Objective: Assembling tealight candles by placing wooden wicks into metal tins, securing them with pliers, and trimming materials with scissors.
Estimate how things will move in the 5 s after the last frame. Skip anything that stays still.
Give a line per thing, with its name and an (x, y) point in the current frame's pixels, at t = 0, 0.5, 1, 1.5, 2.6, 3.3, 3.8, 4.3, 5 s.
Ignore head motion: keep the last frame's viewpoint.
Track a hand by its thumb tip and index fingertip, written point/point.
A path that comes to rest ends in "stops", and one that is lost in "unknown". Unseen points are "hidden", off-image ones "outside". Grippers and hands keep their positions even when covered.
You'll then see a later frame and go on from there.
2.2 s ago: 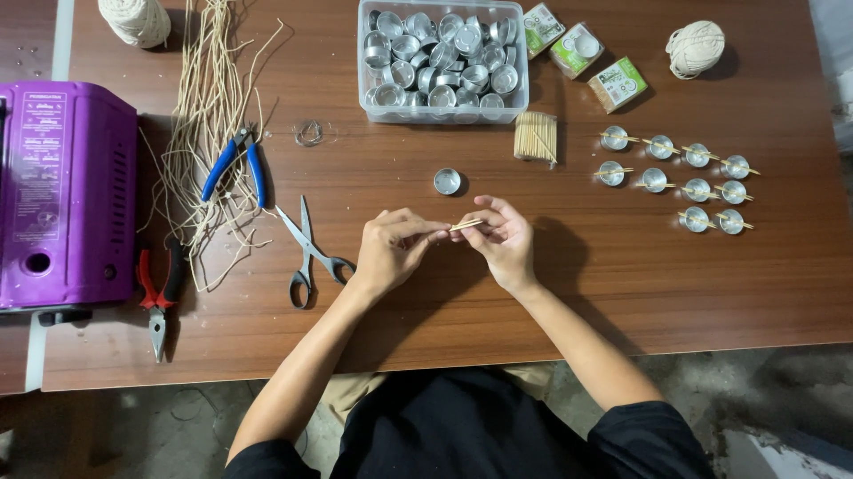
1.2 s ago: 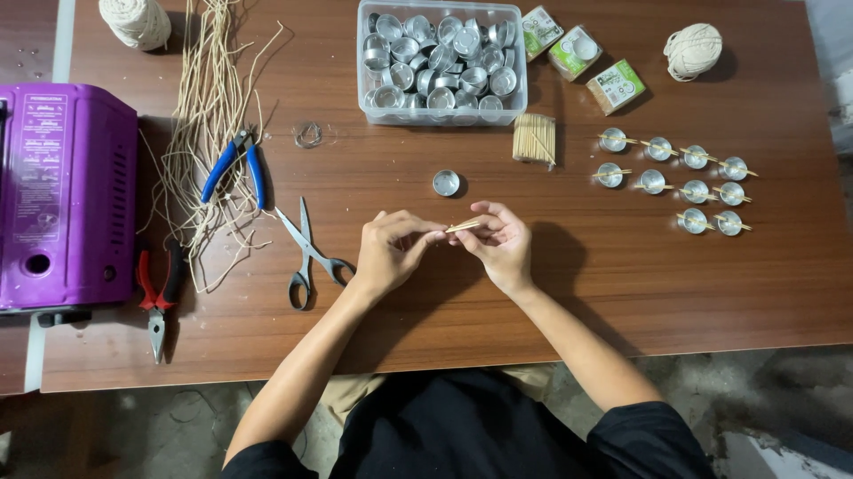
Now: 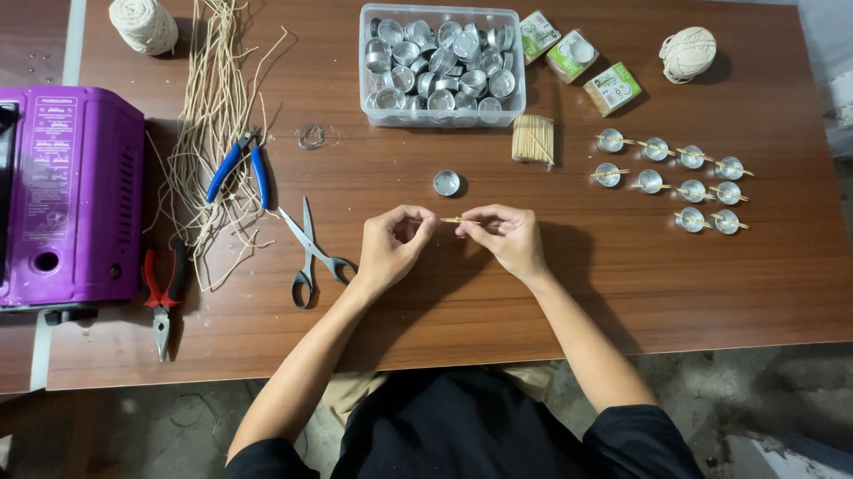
toothpick pair wick holder: (453, 221) (452, 226) (454, 224) (455, 228) (453, 228) (451, 250) (452, 220) (451, 238) (454, 264)
left hand: (435, 222)/(435, 216) (436, 224)/(437, 217) (439, 229)/(439, 218) (446, 234)/(446, 226) (445, 232)/(446, 230) (437, 244)/(430, 236) (437, 233)/(426, 229) (442, 239)/(436, 236) (444, 263)/(432, 253)
right hand: (463, 226)/(462, 216) (457, 229)/(457, 223) (460, 223)/(460, 224) (462, 224)/(462, 225) (462, 227)/(455, 227) (462, 243)/(454, 241) (464, 224)/(457, 218) (459, 237)/(451, 239) (466, 263)/(453, 260)

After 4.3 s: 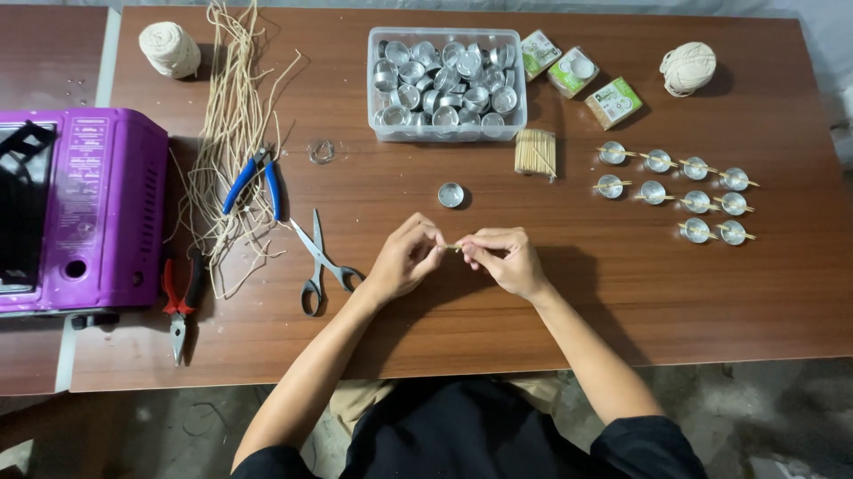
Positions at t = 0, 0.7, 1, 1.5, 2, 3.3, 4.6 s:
toothpick pair wick holder: (454, 246) (459, 272) (457, 257) (463, 251) (463, 245) (461, 249) (458, 212)
left hand: (446, 247)/(440, 245) (448, 272)/(437, 262) (437, 255)/(428, 246) (449, 254)/(445, 245) (446, 245)/(448, 242) (444, 252)/(443, 247) (446, 214)/(439, 210)
right hand: (462, 245)/(454, 247) (469, 271)/(457, 267) (471, 258)/(461, 254) (471, 250)/(464, 250) (472, 246)/(464, 245) (472, 253)/(465, 245) (470, 215)/(462, 208)

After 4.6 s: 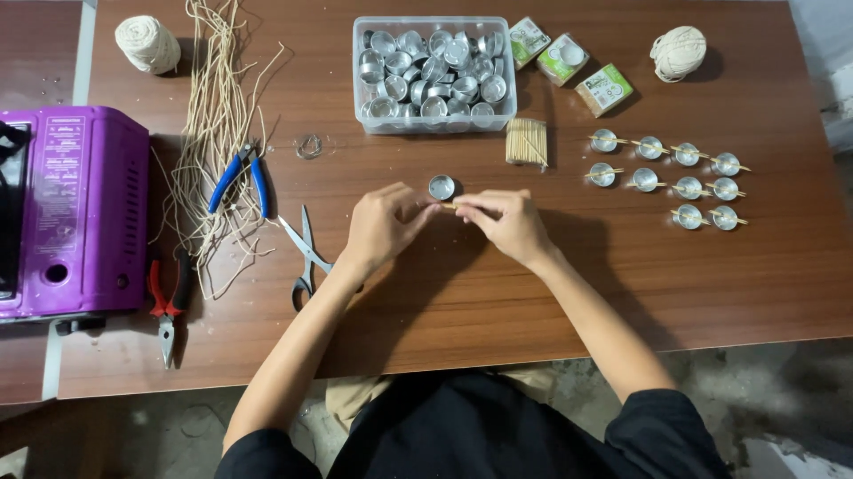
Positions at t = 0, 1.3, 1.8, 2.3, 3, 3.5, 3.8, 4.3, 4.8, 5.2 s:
toothpick pair wick holder: (448, 206) (442, 188) (443, 187) (463, 198) (661, 215) stops
metal tealight tin: (441, 188) (441, 188) (441, 188) (461, 198) (659, 214) stops
left hand: (436, 209)/(429, 205) (424, 190)/(420, 190) (414, 187)/(415, 182) (410, 198)/(407, 186) (422, 200)/(417, 188) (417, 203)/(414, 190) (415, 203)/(412, 190) (421, 217)/(413, 201) (375, 233)/(370, 218) (359, 246)/(357, 232)
right hand: (460, 209)/(452, 202) (458, 187)/(454, 180) (448, 206)/(453, 168) (460, 214)/(464, 184) (649, 227)/(665, 206) (642, 226)/(660, 200) (641, 225)/(654, 201) (627, 218)/(654, 179) (482, 132)/(480, 115) (413, 101)/(417, 99)

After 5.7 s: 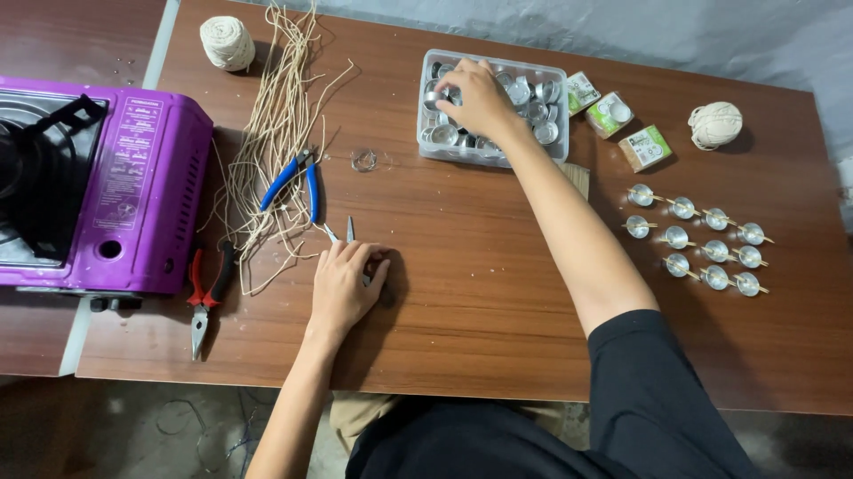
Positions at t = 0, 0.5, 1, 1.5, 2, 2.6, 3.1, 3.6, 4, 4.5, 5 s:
metal tealight tin: (436, 100) (467, 169) (479, 225) stops
wooden toothpick: hidden hidden hidden hidden (588, 195) (569, 263) stops
left hand: (383, 264)/(383, 251) (387, 261)/(380, 250) (388, 261)/(387, 247) (384, 254)/(385, 240) (388, 255)/(390, 242) (391, 258)/(394, 246) (393, 261)/(396, 249) (414, 244)/(413, 238) stops
right hand: (435, 104)/(437, 95) (473, 186)/(474, 184) (480, 243)/(489, 200) (567, 204)/(578, 194) (590, 217)/(595, 207) (602, 225)/(602, 227) (589, 209)/(593, 209) (593, 207)/(595, 206) (594, 210)/(590, 209) (590, 204)/(596, 205) (586, 211)/(591, 211)

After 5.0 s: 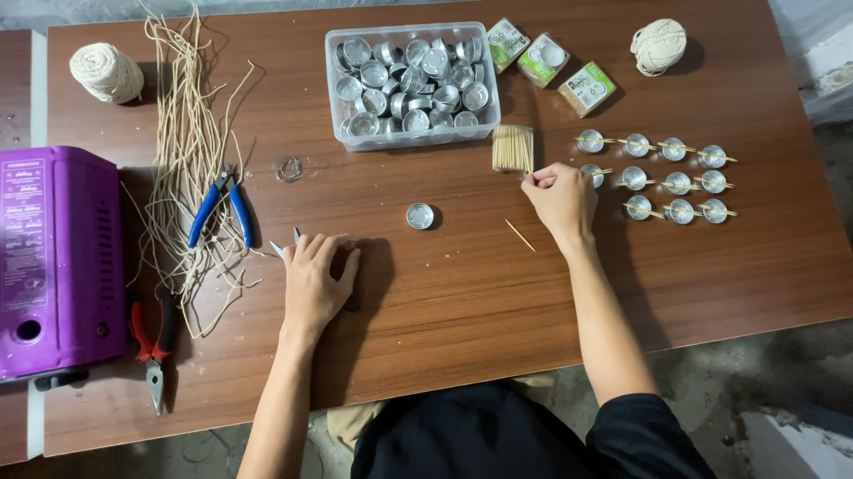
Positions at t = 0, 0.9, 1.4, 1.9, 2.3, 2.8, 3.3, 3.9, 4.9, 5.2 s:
wooden toothpick: hidden hidden hidden hidden (528, 161) (529, 163) (527, 162) (529, 162) (526, 237) (515, 234)
left hand: (357, 252)/(351, 247) (358, 255)/(351, 248) (358, 254)/(352, 247) (359, 255)/(352, 249) (359, 255)/(350, 248) (361, 255)/(352, 249) (360, 256)/(355, 249) (361, 256)/(356, 248) (356, 256)/(349, 251) (334, 262)/(328, 256)
right hand: (528, 179)/(534, 178) (533, 183)/(537, 182) (534, 189)/(539, 187) (534, 185)/(536, 182) (538, 180)/(541, 176) (537, 186)/(540, 184) (534, 185)/(538, 183) (537, 181)/(542, 181) (529, 250)/(541, 241) (527, 242)/(529, 240)

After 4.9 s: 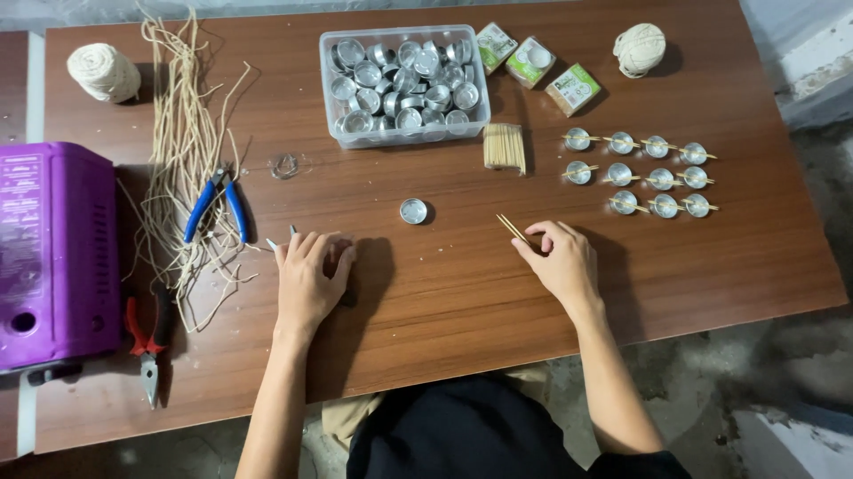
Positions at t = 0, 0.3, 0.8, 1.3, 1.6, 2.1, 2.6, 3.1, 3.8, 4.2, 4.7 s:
wooden toothpick: (510, 230) (505, 227) (495, 231) (481, 239) stops
wooden toothpick: (514, 228) (505, 226) (495, 231) (482, 237) stops
coil of thin wire: (284, 165) (284, 165) (284, 165) (284, 165) (281, 171) (312, 208) (318, 199) (323, 197) (292, 206) (284, 211) (281, 217)
left hand: (350, 251)/(343, 246) (328, 257)/(322, 250) (252, 295)/(240, 284) (244, 304)/(233, 296) (252, 286)/(240, 275) (326, 217)/(322, 196) (314, 194)/(311, 187) (334, 202)/(324, 193) (320, 195)/(309, 192) (312, 198)/(303, 194) (311, 206)/(301, 199)
right hand: (519, 244)/(530, 236) (517, 237)/(519, 235) (465, 244)/(462, 239) (323, 177)/(319, 149) (311, 171)/(303, 153) (332, 203)/(322, 181) (344, 195)/(342, 192) (350, 191)/(341, 182) (363, 208)/(349, 209) (371, 223)/(358, 225) (380, 224)/(369, 225)

